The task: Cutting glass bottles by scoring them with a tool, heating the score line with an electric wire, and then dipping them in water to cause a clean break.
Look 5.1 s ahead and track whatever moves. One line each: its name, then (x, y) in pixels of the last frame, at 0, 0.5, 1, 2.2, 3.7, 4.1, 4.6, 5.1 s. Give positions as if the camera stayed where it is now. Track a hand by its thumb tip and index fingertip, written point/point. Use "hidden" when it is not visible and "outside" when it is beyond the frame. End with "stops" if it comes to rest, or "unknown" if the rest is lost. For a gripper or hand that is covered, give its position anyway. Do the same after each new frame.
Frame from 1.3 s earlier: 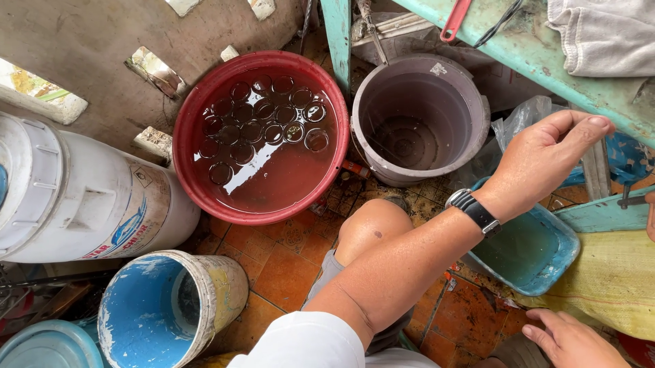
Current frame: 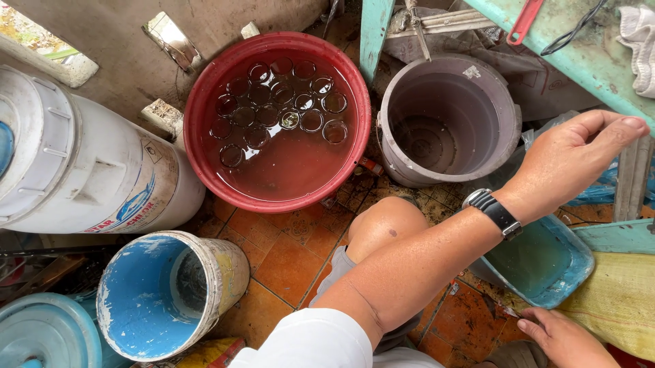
left hand: (633, 124)/(643, 140) outside outside (637, 125)/(646, 142) outside outside (650, 129)/outside (631, 118)/(646, 130)
right hand: (515, 319)/(521, 315) (526, 331)/(531, 323) (537, 347)/(541, 336) (520, 323)/(527, 318) (533, 341)/(536, 333) (534, 339)/(537, 328) (521, 323)/(527, 317) (514, 317)/(521, 313)

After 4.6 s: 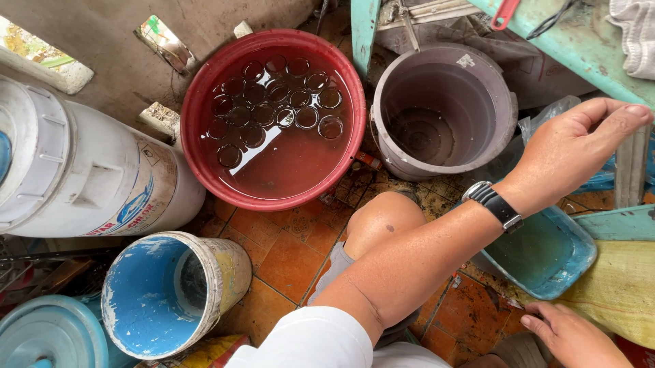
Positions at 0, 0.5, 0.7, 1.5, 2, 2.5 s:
left hand: (636, 111)/(648, 124) (615, 101)/(634, 112) (620, 103)/(637, 115) outside outside outside
right hand: (519, 315)/(526, 309) (513, 309)/(520, 305) (515, 310)/(522, 305) (530, 328)/(536, 321) (537, 334)/(541, 325) (532, 329)/(537, 320)

